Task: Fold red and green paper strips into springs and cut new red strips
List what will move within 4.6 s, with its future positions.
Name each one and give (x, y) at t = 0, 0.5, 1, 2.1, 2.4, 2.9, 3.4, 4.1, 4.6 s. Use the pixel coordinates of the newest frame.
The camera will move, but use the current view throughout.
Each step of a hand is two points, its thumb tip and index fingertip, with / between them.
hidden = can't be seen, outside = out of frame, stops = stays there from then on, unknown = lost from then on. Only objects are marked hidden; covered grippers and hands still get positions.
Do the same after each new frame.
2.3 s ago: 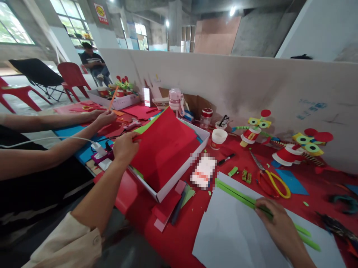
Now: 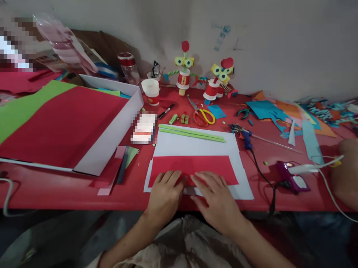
red paper strip: (193, 169) (194, 168) (195, 164) (194, 164) (193, 164) (193, 164) (194, 164) (193, 163) (178, 144)
left hand: (180, 184)/(186, 177) (153, 173)/(162, 172) (161, 161)/(154, 146) (162, 162)/(164, 157) (161, 161)/(163, 156) (160, 167)/(166, 158) (186, 183)/(191, 166) (177, 178)/(173, 159) unknown
right hand: (196, 193)/(192, 175) (224, 178)/(214, 174) (224, 168)/(229, 153) (229, 167)/(225, 161) (229, 166)/(224, 165) (229, 172)/(219, 163) (201, 185)/(201, 167) (209, 168)/(211, 158) (214, 145)/(210, 151)

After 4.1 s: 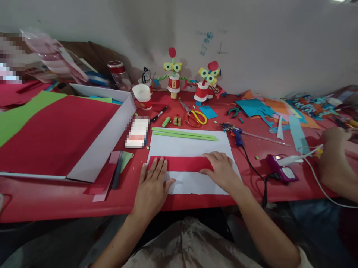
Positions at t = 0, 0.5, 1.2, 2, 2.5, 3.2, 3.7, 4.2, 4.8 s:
red paper strip: (187, 164) (170, 145) (176, 133) (138, 119) (181, 130) (178, 145) (169, 121) (165, 120) (153, 112)
red and yellow scissors: (194, 116) (194, 116) (194, 116) (194, 116) (194, 116) (194, 116) (192, 114) (193, 123) (196, 137)
right hand: (204, 167)/(205, 157) (204, 144)/(201, 150) (177, 137)/(179, 142) (195, 125)/(197, 123) (179, 138)/(178, 136) (182, 149)/(181, 150) (195, 120)/(195, 120) unknown

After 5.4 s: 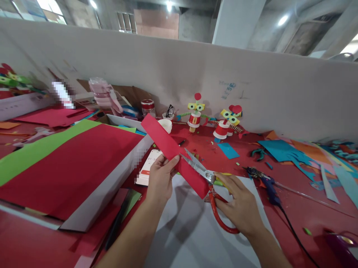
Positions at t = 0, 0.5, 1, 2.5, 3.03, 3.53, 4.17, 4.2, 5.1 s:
red paper strip: (176, 156) (176, 155) (176, 155) (198, 173) (193, 176) (195, 176) (177, 159) (178, 158) (158, 144)
red and yellow scissors: (213, 185) (213, 185) (214, 186) (226, 184) (225, 191) (229, 191) (220, 194) (220, 194) (204, 212)
left hand: (179, 155)/(176, 150) (180, 155)/(176, 151) (179, 155)/(174, 151) (199, 171)/(200, 167) (197, 165)/(198, 162) (181, 155)/(183, 154) (184, 161)/(183, 157) (183, 159)/(182, 156) (165, 149)/(150, 137)
right hand: (216, 194)/(214, 174) (215, 194)/(214, 175) (213, 195)/(210, 178) (225, 177)/(220, 181) (214, 197)/(216, 178) (216, 196)/(221, 177) (211, 192)/(211, 185) (213, 190)/(212, 188) (212, 204)/(196, 206)

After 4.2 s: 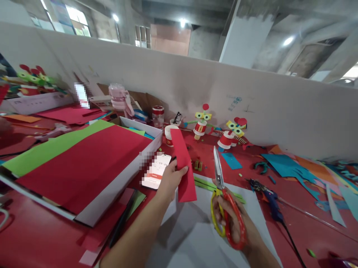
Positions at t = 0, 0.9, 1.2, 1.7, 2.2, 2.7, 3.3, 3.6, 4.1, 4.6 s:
red paper strip: (183, 164) (166, 148) (163, 147) (173, 149) (174, 149) (177, 149) (175, 150) (172, 149) (176, 149) (167, 145)
red and yellow scissors: (224, 201) (209, 216) (210, 217) (211, 219) (213, 213) (213, 214) (214, 214) (213, 214) (219, 209) (212, 211)
left hand: (189, 165)/(187, 162) (172, 153)/(159, 141) (169, 152)/(159, 144) (178, 156)/(169, 143) (182, 159)/(170, 143) (185, 161)/(171, 142) (183, 160)/(170, 142) (182, 159)/(169, 141) (184, 160)/(169, 141) (176, 155)/(162, 139)
right hand: (217, 198)/(215, 196) (215, 211)/(199, 212) unknown

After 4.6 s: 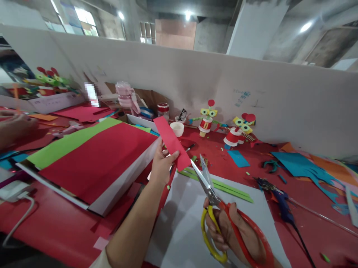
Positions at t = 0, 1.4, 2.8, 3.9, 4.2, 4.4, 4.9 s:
red paper strip: (172, 142) (190, 153) (195, 156) (187, 158) (187, 159) (180, 153) (197, 168)
red and yellow scissors: (217, 208) (223, 208) (226, 207) (223, 211) (222, 210) (220, 210) (224, 207)
left hand: (181, 151)/(168, 136) (194, 157)/(190, 154) (199, 165)/(196, 155) (191, 156)/(191, 155) (190, 156)/(191, 154) (187, 153)/(188, 152) (201, 166)/(200, 163)
right hand: (232, 201)/(207, 204) (234, 197)/(208, 199) (237, 199)/(211, 200) (234, 202)/(212, 185) stops

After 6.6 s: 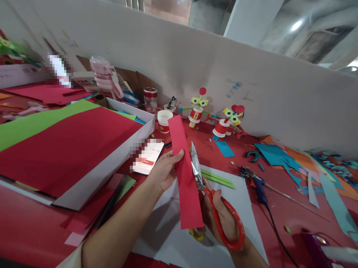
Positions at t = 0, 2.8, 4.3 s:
red paper strip: (185, 170) (189, 195) (186, 203)

